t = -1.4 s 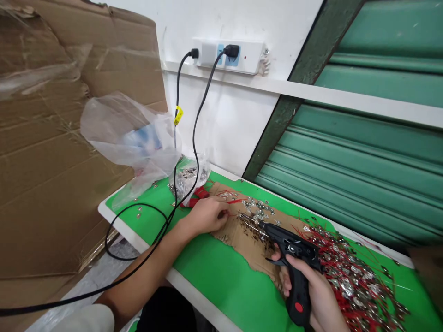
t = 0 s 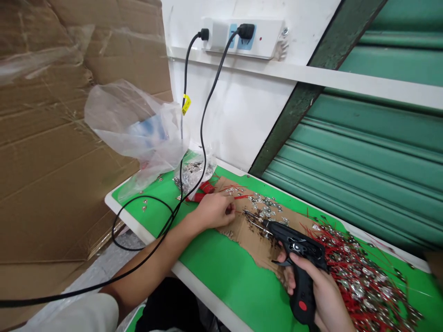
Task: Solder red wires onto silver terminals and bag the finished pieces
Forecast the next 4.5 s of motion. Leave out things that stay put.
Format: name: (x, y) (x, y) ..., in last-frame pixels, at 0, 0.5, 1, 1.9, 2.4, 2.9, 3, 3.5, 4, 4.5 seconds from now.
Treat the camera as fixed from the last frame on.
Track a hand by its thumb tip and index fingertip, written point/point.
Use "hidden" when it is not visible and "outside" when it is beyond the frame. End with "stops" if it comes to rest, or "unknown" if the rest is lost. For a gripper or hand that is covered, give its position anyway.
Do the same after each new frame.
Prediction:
black soldering gun: (300, 254) (300, 253) (301, 253) (301, 254) (302, 255) (303, 254) (303, 254) (321, 260) (348, 273) (411, 304)
red wire with silver terminal: (237, 211) (238, 211) (238, 212) (238, 211) (238, 212) (239, 212) (238, 212) (239, 211) (240, 211) (261, 224)
left hand: (232, 211)/(232, 211) (233, 211)/(232, 211) (234, 210)/(233, 210) (234, 210)/(233, 211) (234, 210)/(234, 211) (234, 211)/(233, 212) (234, 211)/(233, 211) (234, 211)/(232, 211) (234, 212)/(234, 212) (258, 230)/(259, 230)
right hand: (290, 250)/(279, 259) (289, 249)/(279, 259) (289, 249)/(277, 252) (288, 251)/(277, 256) (290, 251)/(278, 256) (290, 249)/(277, 251) (291, 250)/(279, 250) (313, 260)/(296, 244) (345, 276)/(321, 249) (414, 313)/(377, 275)

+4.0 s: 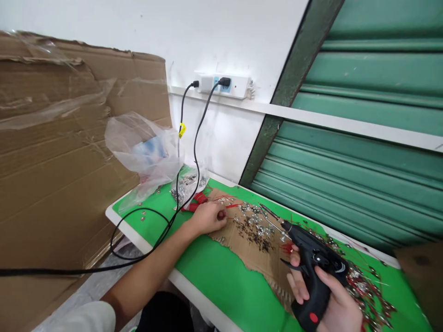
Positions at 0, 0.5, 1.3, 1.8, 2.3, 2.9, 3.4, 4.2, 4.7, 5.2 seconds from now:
black soldering gun: (316, 263) (355, 279) (352, 273) (341, 267) (325, 262) (289, 253) (284, 249) stops
red wire with silver terminal: (230, 218) (248, 228) hidden hidden hidden hidden hidden hidden hidden hidden
red wire with silver terminal: hidden hidden hidden hidden (234, 204) (234, 205) (232, 215) stops
left hand: (225, 218)/(224, 219) (245, 233)/(246, 233) (245, 216)/(250, 214) (235, 210)/(238, 211) (230, 203)/(227, 206) (229, 205)/(229, 206) (228, 217)/(227, 217) stops
right hand: (312, 264)/(296, 246) (356, 285)/(334, 260) (355, 280)/(334, 256) (339, 274)/(324, 252) (322, 265)/(310, 250) (281, 251)/(270, 252) (275, 248)/(267, 257) (272, 246)/(264, 254) (272, 247)/(264, 254) (271, 247)/(266, 258)

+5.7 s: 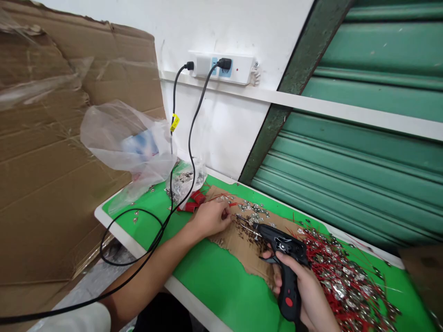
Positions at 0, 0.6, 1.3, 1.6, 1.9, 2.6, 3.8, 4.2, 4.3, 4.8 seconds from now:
black soldering gun: (287, 253) (287, 252) (287, 253) (288, 252) (288, 253) (304, 259) (345, 278) (352, 277) (362, 281) (436, 310)
red wire with silver terminal: (233, 215) (233, 215) (233, 215) (233, 214) (233, 214) (233, 214) (233, 215) (238, 215) (250, 223) (279, 231)
left hand: (229, 215)/(227, 216) (228, 215)/(227, 216) (230, 215)/(227, 216) (229, 216)/(227, 216) (230, 215)/(227, 216) (230, 215)/(228, 217) (231, 216)/(228, 218) (234, 218)/(233, 219) (247, 228)/(246, 229) (281, 234)/(281, 231)
right hand: (276, 251)/(265, 254) (275, 252)/(265, 254) (276, 249)/(265, 253) (277, 248)/(265, 253) (276, 247)/(265, 252) (295, 257)/(281, 248) (346, 284)/(319, 248) (351, 283)/(328, 251) (363, 287)/(338, 256) (426, 314)/(402, 291)

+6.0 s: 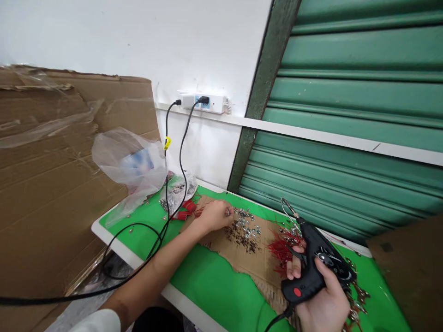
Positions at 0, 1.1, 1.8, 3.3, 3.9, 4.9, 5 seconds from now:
black soldering gun: (319, 256) (300, 252) (294, 251) (263, 250) stops
red wire with silver terminal: hidden (223, 209) (220, 208) (216, 222) stops
left hand: (229, 216)/(231, 217) (218, 209)/(216, 210) (218, 208)/(217, 209) (215, 222)/(217, 225) stops
right hand: (313, 258)/(307, 245) (294, 251)/(287, 243) (289, 252)/(280, 241) (254, 249)/(249, 260) stops

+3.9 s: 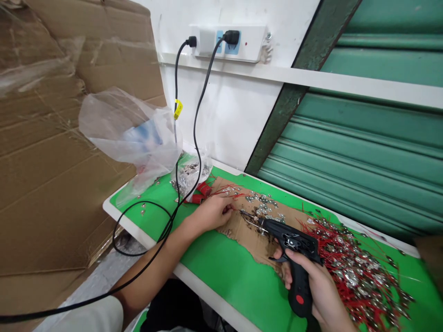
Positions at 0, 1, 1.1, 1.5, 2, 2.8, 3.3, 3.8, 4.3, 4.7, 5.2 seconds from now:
black soldering gun: (296, 247) (296, 248) (296, 248) (296, 247) (297, 247) (297, 248) (297, 247) (297, 247) (308, 249) (320, 252) (335, 258)
left hand: (231, 210)/(236, 212) (232, 210)/(236, 213) (232, 210)/(236, 213) (233, 210)/(236, 213) (233, 210)/(237, 213) (233, 210)/(237, 214) (233, 212)/(239, 208) stops
right hand: (285, 248)/(275, 256) (284, 247)/(274, 254) (284, 247)/(273, 251) (284, 247)/(274, 254) (284, 247)/(273, 252) (284, 247)/(272, 253) (284, 247)/(274, 250) (284, 247)/(273, 250) (297, 247)/(283, 248) (310, 251)/(297, 244) (327, 261)/(309, 237)

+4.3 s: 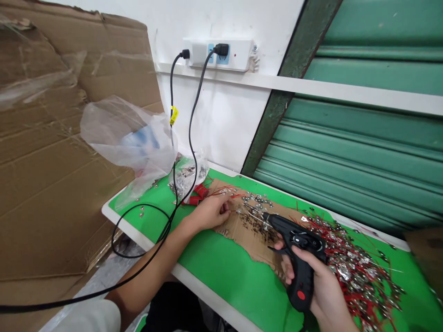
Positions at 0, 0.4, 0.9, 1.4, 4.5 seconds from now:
black soldering gun: (300, 244) (310, 246) (324, 252) (344, 259) (383, 263)
left hand: (228, 212)/(234, 207) (229, 212)/(235, 202) (229, 213)/(234, 205) (229, 213)/(236, 204) (293, 286)/(296, 280)
right hand: (289, 243)/(277, 244) (301, 245)/(289, 240) (317, 254)/(301, 233) (338, 262)/(320, 237) (382, 270)/(361, 248)

